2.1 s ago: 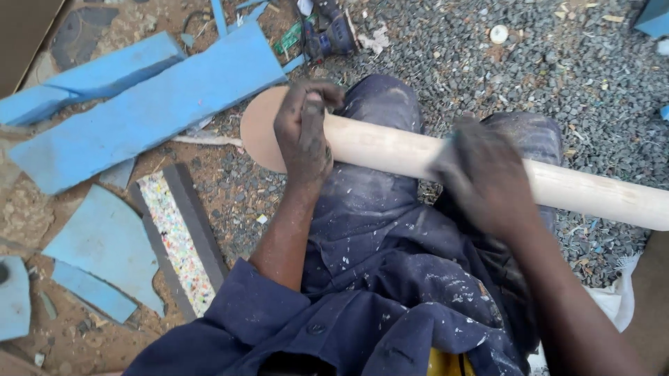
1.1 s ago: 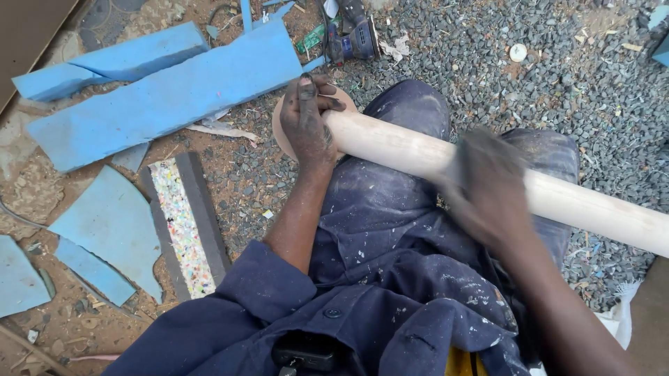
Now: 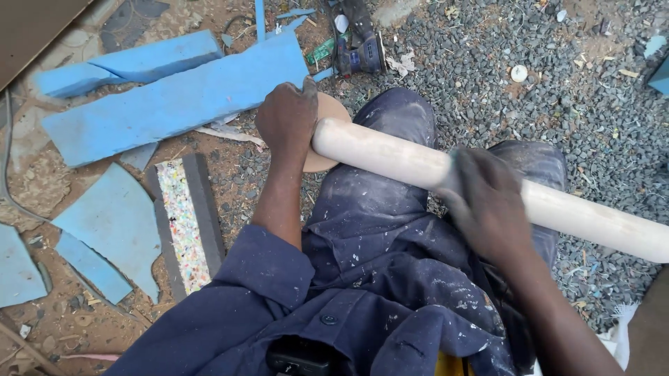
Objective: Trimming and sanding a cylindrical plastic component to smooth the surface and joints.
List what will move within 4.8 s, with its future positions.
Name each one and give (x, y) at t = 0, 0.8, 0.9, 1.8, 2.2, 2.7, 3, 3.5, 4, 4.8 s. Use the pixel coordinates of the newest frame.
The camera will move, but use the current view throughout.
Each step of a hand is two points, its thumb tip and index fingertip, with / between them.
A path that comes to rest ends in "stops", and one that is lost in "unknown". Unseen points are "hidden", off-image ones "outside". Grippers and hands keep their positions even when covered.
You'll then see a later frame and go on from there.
white cylindrical rod with round tan base: (500, 190) (500, 192) (495, 188) (481, 185) (487, 183) (485, 187) (482, 185) (487, 187) (499, 187) (497, 189)
folded gray sandpaper: (453, 175) (458, 184) (421, 180) (389, 171) (371, 160) (373, 162) (360, 153) (363, 160) (426, 171) (427, 176)
left hand: (305, 82)/(300, 108) (298, 79)/(308, 102) (312, 77)/(310, 88) (322, 74)/(316, 88) (324, 74)/(318, 87) (329, 74)/(322, 86) (327, 74)/(324, 86) (327, 75)/(323, 85) (332, 93)/(317, 72) (383, 164)/(373, 123)
right hand: (439, 192)/(460, 153) (458, 201)/(463, 149) (418, 194)/(422, 145) (395, 174)/(382, 141) (374, 167)/(371, 137) (377, 168)/(377, 138) (370, 161)/(365, 125) (370, 166)/(368, 133) (433, 200)/(430, 143) (435, 207)/(434, 147)

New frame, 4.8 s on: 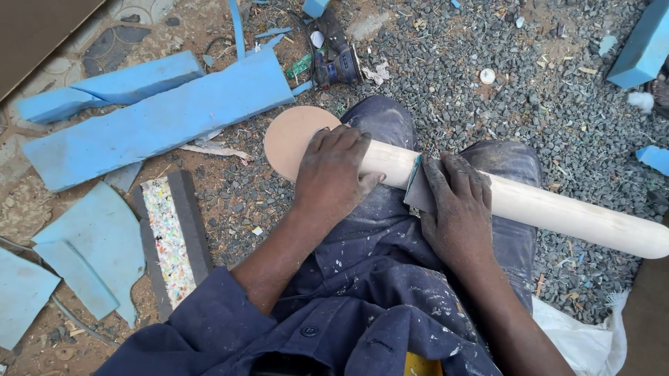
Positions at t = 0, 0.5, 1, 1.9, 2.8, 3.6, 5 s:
white cylindrical rod with round tan base: (487, 194) (486, 190) (485, 187) (473, 189) (486, 194) (486, 187) (504, 190)
folded gray sandpaper: (420, 186) (407, 176) (382, 169) (302, 144) (327, 112) (328, 128) (349, 110)
left hand: (378, 176)/(366, 138) (355, 163)/(319, 132) (359, 186)/(333, 150) (307, 176)/(310, 183) (324, 147)/(320, 126) (330, 163)/(326, 149) (342, 151)/(338, 123)
right hand: (430, 214)/(425, 157) (404, 199)/(414, 150) (391, 195)/(383, 139) (381, 141)/(380, 136) (355, 173)/(374, 134) (359, 173)/(378, 136) (366, 166)/(384, 131)

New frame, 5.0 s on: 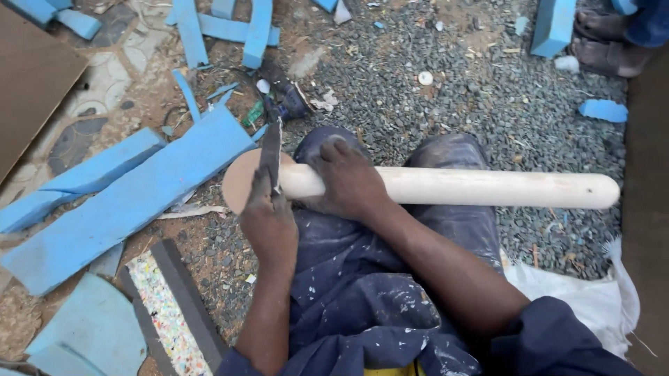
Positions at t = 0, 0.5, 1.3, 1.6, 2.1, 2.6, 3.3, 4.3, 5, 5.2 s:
white cylindrical rod with round tan base: (434, 186) (421, 192) (434, 196) (437, 196) (440, 199) (431, 200) stops
folded gray sandpaper: (272, 154) (401, 175) (493, 205) (389, 183) (348, 179) (418, 188) (372, 188) (346, 191) (366, 200) (363, 196)
left hand: (276, 192)/(266, 168) (377, 190)/(384, 172) (374, 210)/(383, 186) (336, 163)/(338, 154) (302, 157)/(306, 147) (329, 168)/(332, 166) (315, 212)/(312, 185) (313, 226)/(304, 186) (317, 215)/(277, 149) (316, 208)/(279, 145)
right hand: (303, 200)/(313, 161) (448, 179)/(450, 168) (513, 226)/(503, 202) (338, 225)/(337, 175) (308, 200)/(308, 183) (391, 206)/(393, 197) (330, 228)/(336, 180) (324, 219)/(318, 184) (300, 221)/(321, 198) (296, 208)/(319, 187)

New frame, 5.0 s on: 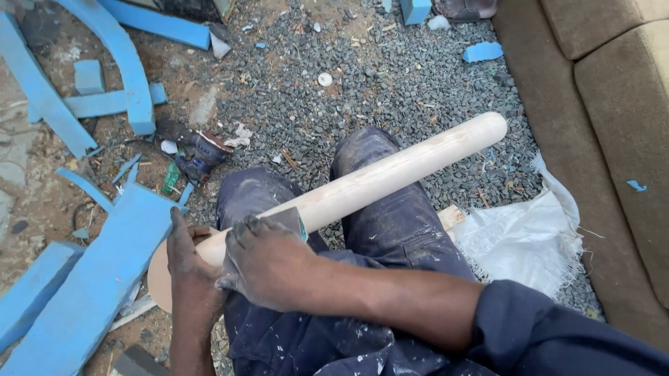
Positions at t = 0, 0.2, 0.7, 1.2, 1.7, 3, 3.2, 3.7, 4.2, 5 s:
folded gray sandpaper: (282, 223) (277, 221) (275, 221) (277, 221) (265, 222) (272, 220) (266, 219) (295, 207) (442, 120) (299, 209)
left hand: (244, 258)/(170, 213) (240, 252)/(169, 209) (240, 250)/(168, 211) (242, 250)/(167, 213) (228, 243)/(161, 209) (223, 260)/(163, 213) (244, 250)/(164, 214) (269, 255)/(228, 228) (342, 211)/(311, 178) (254, 168)/(264, 161)
right hand: (220, 277)/(238, 241) (209, 267)/(231, 231) (209, 264)/(239, 242) (208, 264)/(235, 243) (227, 256)/(235, 254) (235, 277)/(226, 240) (224, 280)/(223, 240) (290, 216)/(279, 194) (444, 126)/(438, 106) (293, 236)/(279, 204)

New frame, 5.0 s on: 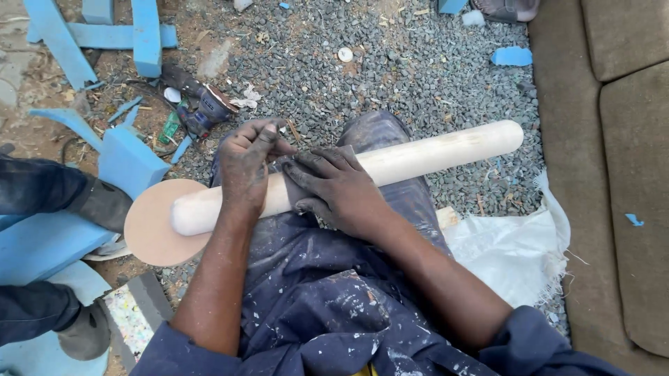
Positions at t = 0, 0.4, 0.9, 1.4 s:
white cylindrical rod with round tan base: (345, 176) (336, 180) (335, 177) (327, 178)
folded gray sandpaper: (308, 180) (404, 161) (439, 148) (396, 156)
left hand: (269, 129)/(280, 123) (299, 145)/(302, 138) (327, 184)/(309, 160) (297, 211)/(266, 178)
right hand: (297, 206)/(288, 172) (389, 161)/(392, 144) (427, 151)/(430, 127) (386, 181)/(391, 132)

